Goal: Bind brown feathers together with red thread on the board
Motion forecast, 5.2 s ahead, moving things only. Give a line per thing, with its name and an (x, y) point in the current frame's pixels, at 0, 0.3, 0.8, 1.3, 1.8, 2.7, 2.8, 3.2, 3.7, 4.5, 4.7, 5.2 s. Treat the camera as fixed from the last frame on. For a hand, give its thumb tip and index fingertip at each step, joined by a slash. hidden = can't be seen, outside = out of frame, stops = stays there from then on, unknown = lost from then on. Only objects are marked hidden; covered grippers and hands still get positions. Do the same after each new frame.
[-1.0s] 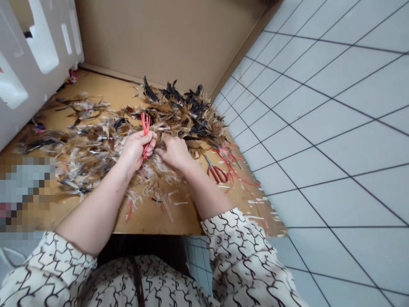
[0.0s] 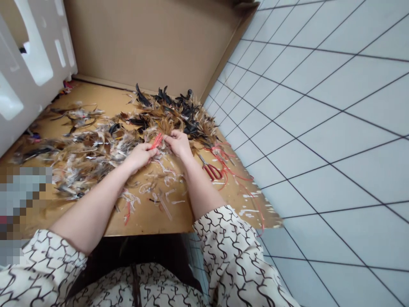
bundle of red thread: (156, 142) (151, 144) (147, 135) (145, 133) (152, 139) (163, 152) (162, 152) (171, 148) (173, 148) (179, 146) (180, 146) (174, 148)
left hand: (157, 149)/(158, 154) (150, 152)/(151, 158) (153, 141)/(153, 145) (153, 139)/(152, 144) (161, 143)/(159, 150) (165, 154)/(162, 155) (164, 153)/(163, 154) (160, 152)/(161, 151) (162, 156)/(164, 158) (169, 163)/(161, 161) (169, 162)/(163, 161) (167, 159)/(163, 160)
right hand: (162, 135)/(169, 139) (169, 137)/(173, 139) (167, 152)/(168, 151) (157, 162)/(149, 157) (159, 146)/(158, 142) (161, 146)/(160, 148) (161, 145)/(160, 147) (166, 140)/(168, 145) (162, 145)/(167, 149) (167, 142)/(175, 149) (169, 140)/(176, 147) (164, 146)/(167, 152)

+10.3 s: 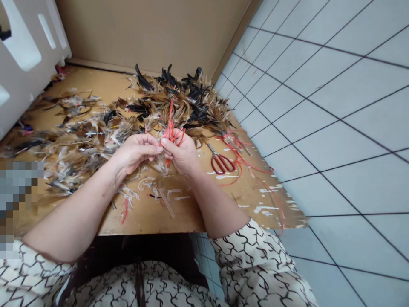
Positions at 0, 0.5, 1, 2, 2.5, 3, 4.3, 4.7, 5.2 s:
bundle of red thread: (171, 136) (174, 135) (169, 136) (171, 137) (168, 140) (167, 138) (170, 138) (169, 138) (182, 138)
left hand: (167, 151)/(157, 147) (167, 155)/(158, 149) (164, 150)/(158, 147) (162, 148)/(156, 147) (161, 147)/(155, 145) (164, 147)/(157, 145) (157, 142)/(151, 141) (159, 146)/(155, 146) (123, 109)/(118, 112)
right hand: (159, 137)/(165, 140) (164, 134)/(168, 138) (158, 140)/(163, 142) (159, 141)/(164, 141) (155, 146)/(160, 147) (156, 144)/(159, 147) (156, 143)/(159, 144) (158, 144)/(162, 145) (173, 133)/(179, 136)

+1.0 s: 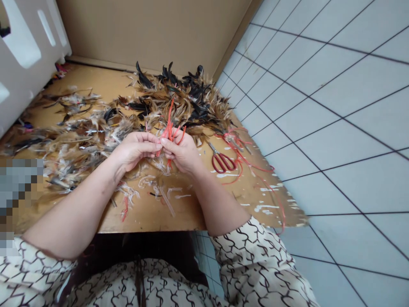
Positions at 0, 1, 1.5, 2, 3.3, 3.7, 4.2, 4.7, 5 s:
bundle of red thread: (170, 134) (172, 134) (169, 138) (169, 136) (171, 135) (170, 136) (183, 136) (169, 136) (168, 136)
left hand: (166, 148)/(160, 145) (164, 146)/(157, 145) (162, 145)/(157, 142) (166, 144)/(159, 142) (158, 140)/(152, 138) (160, 143)/(156, 144) (124, 107)/(119, 109) (163, 140)/(157, 137) (162, 140)/(156, 140)
right hand: (159, 138)/(164, 140) (160, 138)/(166, 139) (156, 143)/(161, 145) (157, 141)/(160, 144) (157, 141)/(161, 142) (159, 141)/(163, 143) (174, 130)/(180, 134) (156, 142)/(163, 143) (154, 143)/(161, 144)

